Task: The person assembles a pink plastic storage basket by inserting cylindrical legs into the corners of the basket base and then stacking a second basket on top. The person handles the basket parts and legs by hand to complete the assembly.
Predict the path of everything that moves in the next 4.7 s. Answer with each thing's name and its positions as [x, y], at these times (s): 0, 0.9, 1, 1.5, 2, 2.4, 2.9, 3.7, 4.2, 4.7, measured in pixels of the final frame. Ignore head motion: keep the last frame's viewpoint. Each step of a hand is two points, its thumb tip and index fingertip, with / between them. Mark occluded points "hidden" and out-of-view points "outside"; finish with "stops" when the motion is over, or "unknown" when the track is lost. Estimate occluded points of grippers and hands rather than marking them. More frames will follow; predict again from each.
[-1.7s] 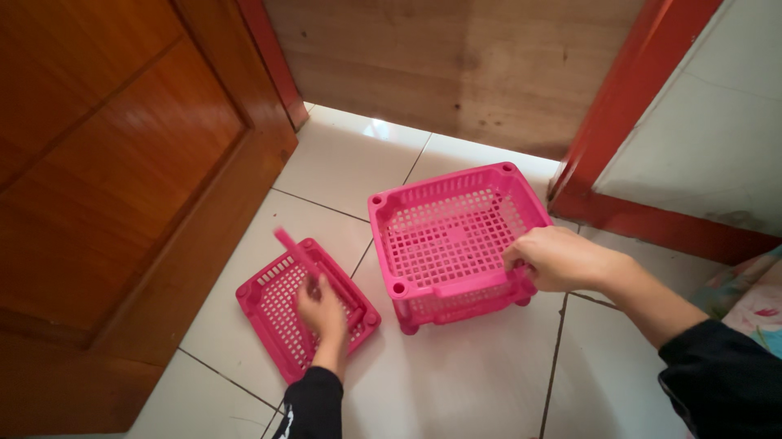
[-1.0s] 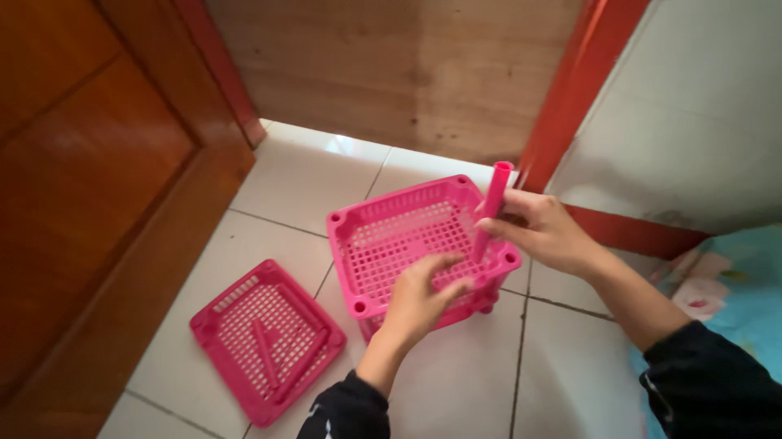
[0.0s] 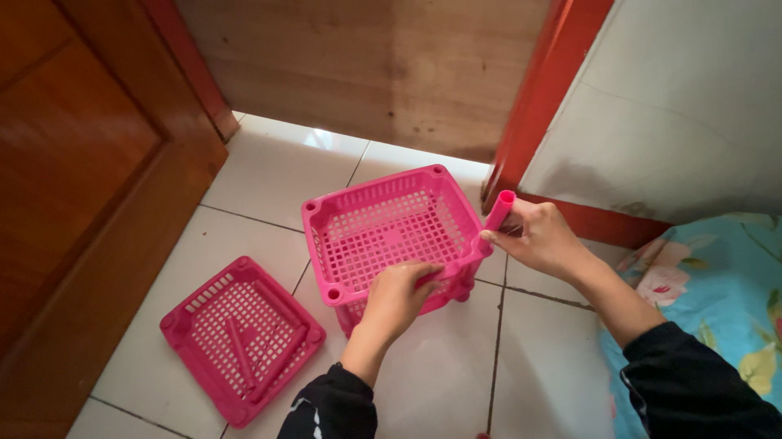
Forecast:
pink cylindrical leg: [279, 362] [279, 362] [279, 362] [279, 362] [277, 341] [269, 254] [327, 258] [303, 287] stops
left hand: [438, 285]/[439, 268] [400, 256]/[408, 212] [375, 255]/[372, 200] [261, 331]/[269, 314] [282, 349]/[271, 336] [295, 244]/[287, 226] [316, 271]/[319, 243] [321, 275]/[323, 255] stops
right hand: [484, 236]/[494, 221] [488, 202]/[530, 166] [455, 219]/[483, 189] [390, 256]/[396, 234] [394, 253]/[400, 234] [361, 276]/[357, 250] [338, 275]/[336, 259] [329, 298]/[331, 280] stops

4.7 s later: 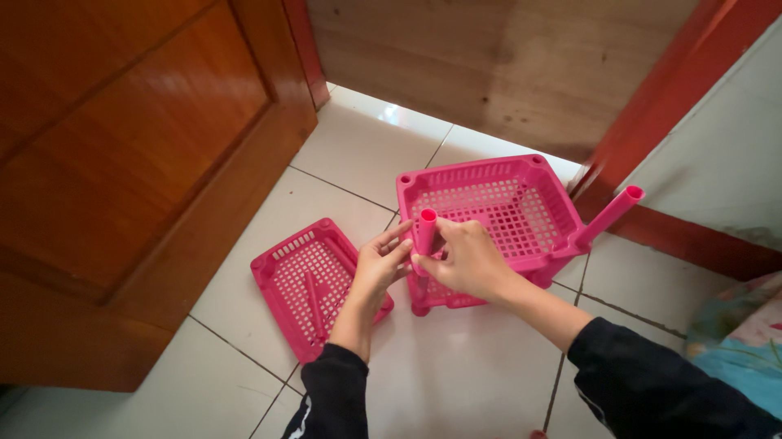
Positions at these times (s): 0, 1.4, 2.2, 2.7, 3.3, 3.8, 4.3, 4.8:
pink cylindrical leg: [425, 238] [448, 253] stops
pink cylindrical leg: [314, 305] [397, 179] [460, 143] [448, 143] [438, 145] [436, 150] [433, 154] [427, 156]
left hand: [410, 241]/[411, 223] [398, 217]/[391, 190] [441, 224]/[433, 199] [446, 225]/[434, 200] [444, 225]/[434, 195] [443, 232]/[424, 202] [440, 233]/[420, 204] [382, 228]/[376, 215]
right hand: [418, 257]/[423, 240] [449, 204]/[444, 183] [447, 162]/[451, 153] [443, 163]/[447, 154] [435, 165]/[441, 152] [431, 164]/[439, 154] [421, 165]/[439, 156] [444, 200]/[453, 188]

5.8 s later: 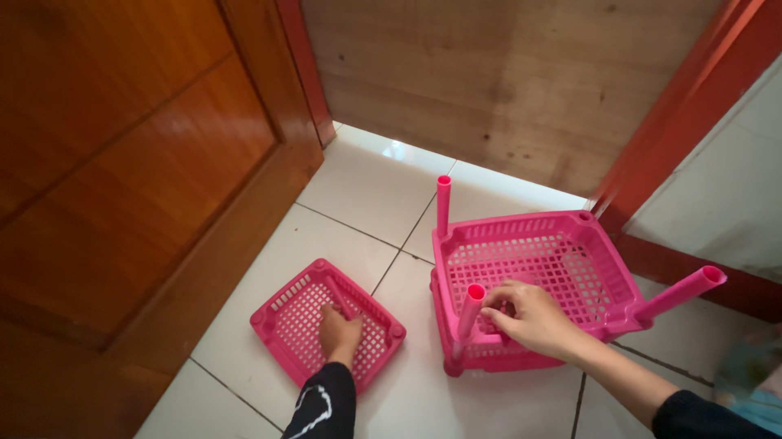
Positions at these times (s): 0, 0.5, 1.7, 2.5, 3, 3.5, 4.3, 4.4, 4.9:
pink perforated basket tray: [328, 329] [328, 329] [328, 329] [328, 329] [328, 329] [328, 329] [321, 323] [299, 300] [327, 106]
pink cylindrical leg: [341, 299] [436, 173] [621, 174] [616, 175] [613, 176] [608, 182] stops
left hand: [359, 315]/[338, 311] [427, 225]/[418, 197] [494, 293]/[496, 276] [494, 295]/[496, 279] [490, 292]/[492, 276] [423, 257]/[427, 250] [288, 345]/[287, 352] [278, 324]/[276, 326] [314, 180]/[307, 180]
right hand: [486, 314]/[486, 311] [492, 226]/[486, 213] [598, 183]/[605, 181] [593, 188]/[592, 175] [588, 190]/[598, 187] [709, 131]/[726, 103] [528, 348]/[507, 339] [528, 327]/[511, 320] [561, 192]/[543, 161]

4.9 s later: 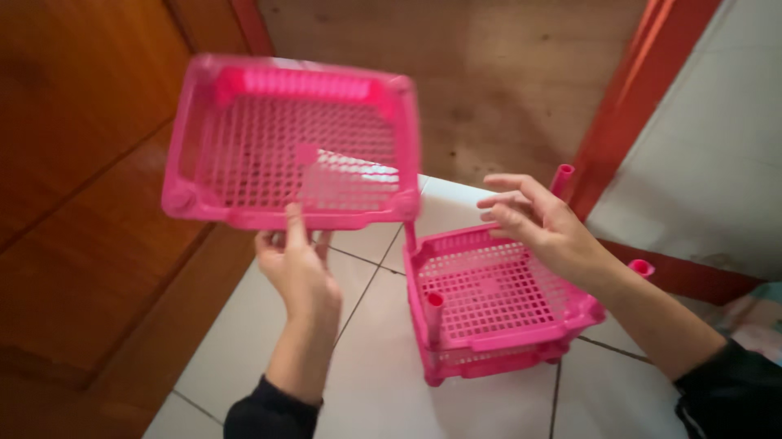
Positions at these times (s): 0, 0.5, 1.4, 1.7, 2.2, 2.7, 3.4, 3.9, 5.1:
pink tiered basket rack base: [495, 299] [495, 299] [495, 299] [495, 299] [495, 299] [495, 299] [483, 310] [489, 313] [488, 316]
pink perforated basket tray: [297, 146] [463, 130] [524, 208] [517, 214] [519, 214] [519, 215] [499, 212] [503, 214] [506, 217]
pink cylindrical leg: [629, 276] [629, 276] [629, 276] [629, 276] [629, 276] [629, 276] [592, 287] [597, 282] [601, 288]
pink cylindrical leg: [434, 321] [434, 321] [434, 321] [434, 321] [434, 321] [434, 321] [409, 293] [412, 296] [417, 298]
left hand: [288, 210]/[282, 211] [434, 220]/[416, 203] [433, 267]/[435, 271] [436, 278]/[435, 282] [424, 277]/[425, 276] [428, 278]/[430, 270] [392, 242]/[406, 262] [393, 248]/[406, 272] [401, 256]/[411, 282]
right hand: [497, 208]/[484, 183] [588, 181]/[566, 172] [650, 190]/[637, 195] [646, 200]/[631, 201] [633, 203]/[620, 206] [641, 207]/[627, 208] [633, 235]/[596, 256] [625, 234]/[595, 256] [626, 245]/[605, 271]

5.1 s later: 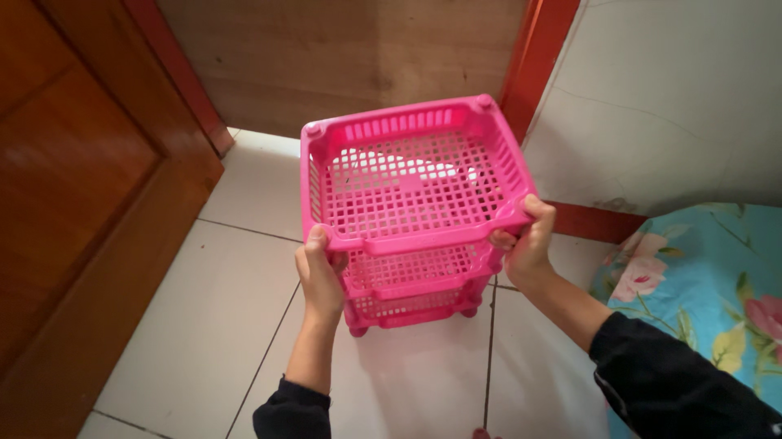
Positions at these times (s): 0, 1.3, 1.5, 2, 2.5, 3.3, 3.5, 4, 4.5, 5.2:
pink tiered basket rack base: [411, 280] [375, 265] [374, 274] [366, 289] [366, 284] [361, 251] [358, 253] [343, 279] [333, 285] [356, 283]
pink perforated basket tray: [412, 179] [352, 156] [351, 163] [346, 168] [356, 166] [331, 156] [325, 163] [309, 195] [310, 199] [316, 192]
pink cylindrical leg: [505, 241] [304, 257] [299, 259] [283, 266] [290, 259] hidden hidden hidden hidden hidden
pink cylindrical leg: hidden hidden hidden hidden hidden [433, 162] [433, 180] [417, 234] [417, 238] [423, 230]
pink cylindrical leg: hidden [430, 231] [419, 250] [409, 266] [413, 260] [322, 272] [295, 277] [241, 297] [243, 301] [252, 294]
left hand: [315, 229]/[329, 254] [257, 212]/[267, 190] [307, 218]/[262, 197] [402, 232]/[397, 207] [405, 230]/[398, 214] [312, 234]/[300, 221] [281, 245]/[285, 232] [393, 222]/[406, 186] [389, 231]/[412, 197] [373, 227]/[370, 185]
right hand: [529, 199]/[513, 226] [447, 209]/[415, 218] [428, 234]/[402, 223] [418, 245]/[393, 233] [412, 204]/[396, 226] [462, 183]/[455, 176] [451, 165]/[437, 153] [431, 219]/[402, 216] [446, 199]/[397, 213] [430, 179]/[410, 196]

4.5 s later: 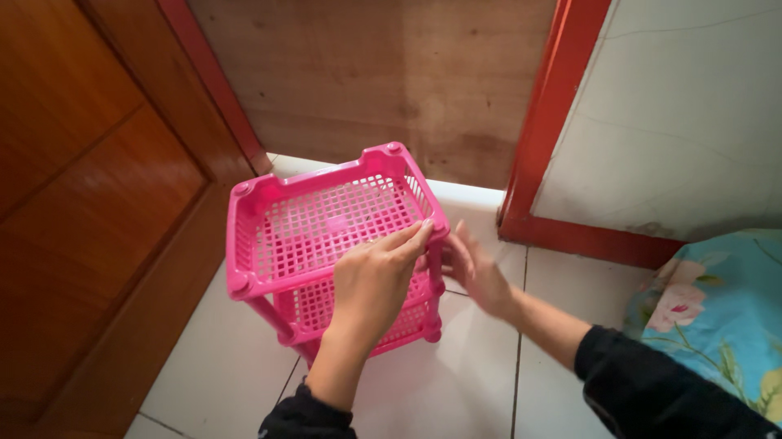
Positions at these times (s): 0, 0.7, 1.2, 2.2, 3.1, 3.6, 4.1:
pink tiered basket rack base: [354, 305] [376, 304] [378, 302] [382, 306] [389, 259] [398, 269] [396, 269]
pink perforated basket tray: [335, 223] [341, 216] [360, 212] [355, 212] [380, 170] [388, 175] [387, 177]
pink cylindrical leg: hidden hidden hidden [452, 230] [465, 223] [478, 226] [476, 232]
pink cylindrical leg: hidden hidden hidden [394, 319] [312, 244] [325, 258] [322, 259]
pink cylindrical leg: [435, 262] [443, 254] [335, 320] hidden hidden hidden hidden
left hand: [409, 255]/[431, 222] [393, 251]/[390, 211] [259, 208]/[273, 193] [332, 243]/[332, 227] [292, 230]/[288, 202] [309, 232]/[306, 214] [308, 240]/[297, 211]
right hand: [467, 224]/[420, 237] [452, 204]/[432, 221] [401, 235]/[408, 202] [481, 187]/[475, 173] [484, 192]/[473, 171] [499, 192]/[485, 169] [494, 200]/[483, 175]

